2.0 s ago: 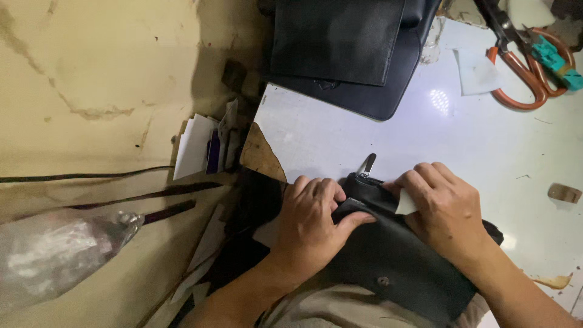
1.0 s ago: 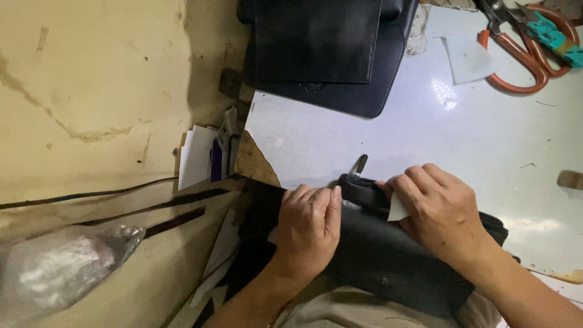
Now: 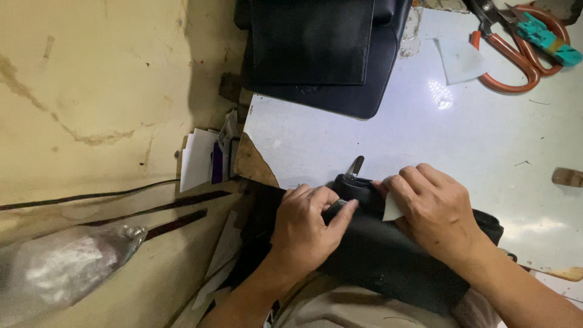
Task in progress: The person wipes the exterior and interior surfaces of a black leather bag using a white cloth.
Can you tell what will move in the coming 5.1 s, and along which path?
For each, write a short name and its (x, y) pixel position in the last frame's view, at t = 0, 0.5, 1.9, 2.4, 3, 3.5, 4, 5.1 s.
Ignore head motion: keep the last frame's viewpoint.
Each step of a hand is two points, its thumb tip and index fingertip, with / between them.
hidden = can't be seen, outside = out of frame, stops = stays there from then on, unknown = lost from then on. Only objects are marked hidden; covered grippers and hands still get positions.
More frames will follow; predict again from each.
black leather flap bag: (397, 246) (398, 246) (369, 246) (377, 246) (375, 244) (377, 243) (378, 239) (385, 241)
white wiping cloth: (392, 210) (393, 210) (406, 229) (375, 242) (438, 271) (406, 263) (444, 273) (473, 281)
left hand: (355, 209)/(336, 214) (345, 203)/(334, 214) (355, 244)/(333, 184) (356, 251)/(327, 184) (358, 254)/(330, 185) (359, 256)/(335, 187) (362, 258)/(337, 186) (411, 211)/(415, 185)
right hand: (382, 191)/(398, 198) (384, 195)/(395, 197) (394, 237)/(365, 200) (384, 245)/(342, 211) (419, 251)/(395, 231) (387, 255)/(371, 222) (417, 257)/(401, 230) (437, 257)/(432, 233)

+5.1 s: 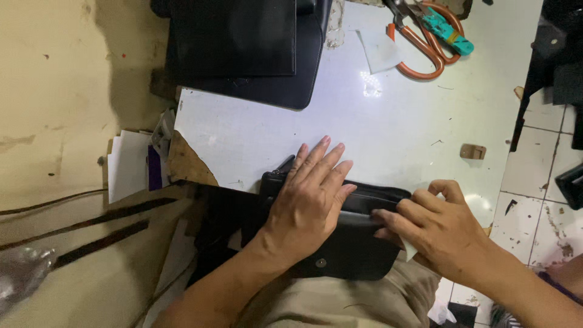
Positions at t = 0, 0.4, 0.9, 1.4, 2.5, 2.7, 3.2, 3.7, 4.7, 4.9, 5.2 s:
black leather flap bag: (332, 224) (334, 222) (333, 223) (336, 225) (338, 226) (338, 226) (341, 225) (331, 233) (338, 235) (333, 236) (327, 234)
white wiping cloth: (410, 251) (423, 259) (402, 259) (445, 266) (423, 239) (426, 238) (523, 245) (401, 229) stops
left hand: (352, 192)/(353, 167) (356, 183)/(350, 161) (356, 183)/(349, 158) (356, 180)/(350, 156) (353, 180)/(353, 156) (354, 181)/(353, 156) (353, 180)/(353, 155) (276, 182)/(292, 187) (278, 229)/(268, 215) (313, 231)/(309, 210) (273, 220)/(260, 195)
right hand: (379, 234)/(373, 212) (388, 239)/(379, 217) (379, 242)/(366, 215) (409, 241)/(410, 226) (390, 231)/(417, 234) (400, 225)/(414, 235) (505, 219)/(510, 229) (373, 216)/(380, 208) (388, 220)/(382, 206) (405, 234)/(384, 204) (393, 220)/(386, 208)

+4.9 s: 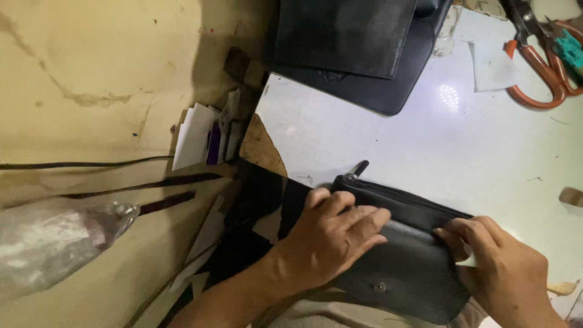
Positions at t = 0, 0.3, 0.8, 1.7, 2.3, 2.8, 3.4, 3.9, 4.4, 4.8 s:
black leather flap bag: (394, 250) (390, 247) (391, 250) (390, 246) (390, 246) (391, 248) (393, 252) (392, 250) (405, 254) (398, 256)
white wiping cloth: (467, 260) (462, 260) (457, 260) (451, 260) (450, 260) (449, 259) (450, 260) (453, 258) outside outside
left hand: (383, 242)/(387, 220) (344, 222)/(339, 194) (358, 232)/(360, 211) (366, 240)/(377, 207) (360, 234)/(364, 197) (373, 249)/(371, 214) (374, 258)/(396, 244) (330, 235)/(319, 231) (348, 207)/(334, 231) (345, 206)/(335, 230)
right hand: (467, 265)/(451, 228) (457, 247)/(452, 233) (459, 272)/(450, 233) (451, 272)/(445, 233) (454, 263)/(445, 233) (447, 261)/(444, 230) (450, 270)/(443, 236) (445, 235)/(454, 234) (557, 242)/(558, 246) (569, 258)/outside

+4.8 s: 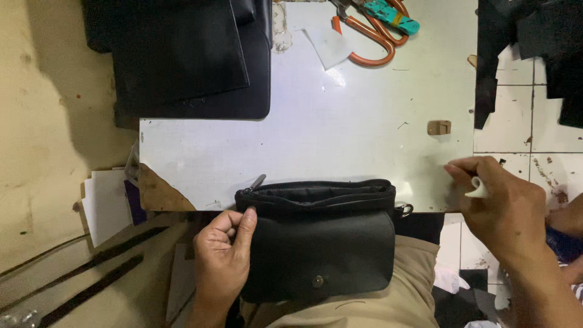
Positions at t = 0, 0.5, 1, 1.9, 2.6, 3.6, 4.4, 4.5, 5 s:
black leather flap bag: (317, 241) (318, 238) (313, 233) (315, 234) (312, 244) (316, 237) (304, 214) (309, 194) (314, 180)
white wiping cloth: (477, 189) (380, 239) (396, 235) (474, 203) (351, 216) (379, 265) (418, 190) (434, 155) (289, 210)
left hand: (252, 217)/(253, 242) (253, 214)/(254, 239) (252, 213)/(252, 239) (250, 213)/(252, 238) (250, 211)/(253, 236) (249, 217)/(259, 216) (214, 227)/(219, 174) (271, 221)/(225, 169) (273, 258)/(230, 168)
right hand: (454, 180)/(466, 174) (377, 231)/(347, 214) (372, 229)/(361, 214) (444, 188)/(453, 190) (323, 210)/(330, 184) (379, 250)/(343, 219) (444, 208)/(422, 162) (466, 173)/(461, 130) (289, 255)/(252, 220)

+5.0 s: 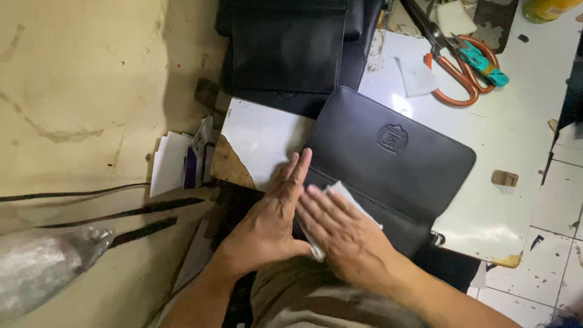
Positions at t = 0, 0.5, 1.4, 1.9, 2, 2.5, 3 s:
black leather flap bag: (375, 196) (365, 194) (368, 192) (368, 199) (367, 198) (379, 194) (363, 192)
white wiping cloth: (339, 217) (352, 183) (377, 215) (372, 116) (399, 131) (369, 207) (527, 277)
thin pale white scrap sheet: (417, 77) (417, 77) (417, 77) (417, 77) (459, 74) (466, 79) (466, 79)
left hand: (317, 256)/(310, 162) (318, 254)/(303, 181) (302, 258)/(306, 197) (354, 255)/(335, 177) (356, 252)/(335, 174) (357, 241)/(335, 166) (372, 277)/(369, 191)
right hand: (327, 259)/(305, 216) (356, 202)/(339, 160) (388, 248)/(342, 208) (377, 146)/(357, 104) (410, 160)/(389, 110) (380, 233)/(353, 185) (507, 275)/(485, 224)

